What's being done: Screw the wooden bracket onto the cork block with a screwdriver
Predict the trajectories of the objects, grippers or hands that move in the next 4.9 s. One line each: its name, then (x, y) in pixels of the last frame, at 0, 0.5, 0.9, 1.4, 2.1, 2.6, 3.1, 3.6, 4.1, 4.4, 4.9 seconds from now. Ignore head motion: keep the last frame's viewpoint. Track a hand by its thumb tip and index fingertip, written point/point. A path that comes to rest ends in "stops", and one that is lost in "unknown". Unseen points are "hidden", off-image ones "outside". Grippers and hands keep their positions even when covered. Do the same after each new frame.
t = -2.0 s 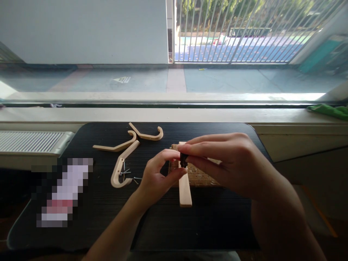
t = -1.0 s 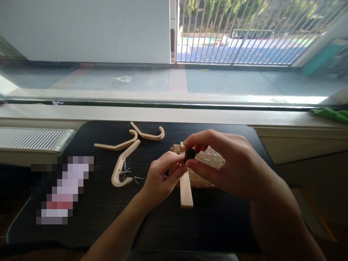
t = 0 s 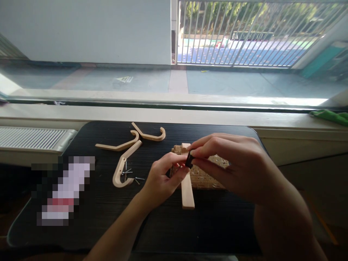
left hand: (187, 168)/(190, 161) (189, 169)/(190, 170) (186, 167)/(188, 175) (190, 172)/(187, 161) (190, 169)/(186, 164) (187, 166)/(190, 164) (185, 167)/(194, 166) (189, 169)/(185, 164) (186, 166)/(187, 168) (186, 167)/(191, 165) (187, 168)/(195, 170)
right hand: (194, 161)/(196, 164) (197, 164)/(190, 168) (194, 160)/(190, 164) (192, 160)/(189, 165) (189, 161)/(191, 163) (193, 162)/(188, 160) (193, 162)/(192, 164) (191, 163)/(189, 167) (189, 163)/(188, 162) (195, 163)/(190, 161) (196, 164)/(185, 164)

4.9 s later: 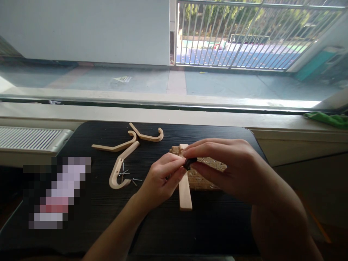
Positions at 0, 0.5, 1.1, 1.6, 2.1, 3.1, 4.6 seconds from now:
left hand: (185, 169)/(193, 171) (173, 158)/(179, 148) (181, 164)/(182, 148) (173, 157)/(177, 149) (189, 170)/(186, 165) (187, 167)/(192, 167) (187, 167)/(192, 168)
right hand: (194, 165)/(183, 165) (192, 164)/(182, 159) (195, 167)/(171, 157) (192, 166)/(171, 155) (184, 165)/(170, 152) (196, 162)/(177, 158) (192, 161)/(177, 154)

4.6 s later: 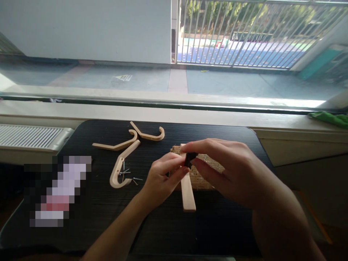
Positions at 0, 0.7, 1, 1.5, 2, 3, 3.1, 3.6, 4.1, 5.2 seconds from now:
left hand: (189, 167)/(193, 168) (188, 170)/(186, 162) (189, 170)/(186, 163) (189, 168)/(190, 163) (187, 167)/(192, 163) (188, 168)/(186, 163) (188, 168)/(186, 163) stops
right hand: (195, 161)/(179, 154) (190, 163)/(186, 164) (191, 164)/(183, 161) (196, 161)/(184, 159) (197, 160)/(186, 160) (193, 161)/(184, 158) (196, 159)/(184, 157) (196, 158)/(187, 159) (194, 159)/(190, 162) (195, 160)/(188, 162)

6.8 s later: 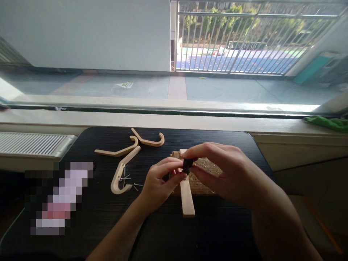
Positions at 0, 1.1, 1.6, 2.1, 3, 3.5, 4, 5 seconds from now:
right hand: (193, 167)/(184, 163) (194, 168)/(179, 170) (193, 169)/(184, 171) (193, 167)/(182, 166) (192, 167)/(184, 167) (193, 167)/(187, 171) stops

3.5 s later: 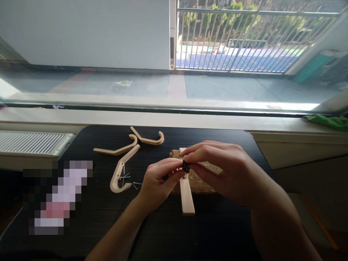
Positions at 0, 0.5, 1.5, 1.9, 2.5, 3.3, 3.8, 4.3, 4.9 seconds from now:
black stubby screwdriver: (186, 167) (186, 167) (186, 167) (187, 167) (187, 167) (187, 168) (187, 170) (188, 168) (184, 157)
wooden hook bracket: (185, 186) (185, 186) (185, 186) (185, 186) (185, 186) (185, 186) (185, 186) (184, 181) (182, 168)
cork block: (198, 181) (198, 181) (198, 181) (198, 181) (198, 181) (198, 181) (198, 181) (199, 179) (198, 168)
left hand: (184, 171)/(187, 167) (184, 171)/(186, 169) (188, 172)/(184, 170) (186, 173)/(186, 171) (183, 171)/(187, 178) (175, 163)/(175, 163) (164, 121)/(175, 135) (173, 158)/(178, 149) (172, 148)/(177, 145)
right hand: (193, 165)/(187, 170) (192, 165)/(186, 171) (192, 168)/(185, 171) (194, 167)/(186, 170) (188, 168)/(187, 167) (190, 168)/(188, 171) (190, 169)/(189, 171) (190, 166)/(191, 167) (187, 154)/(187, 156)

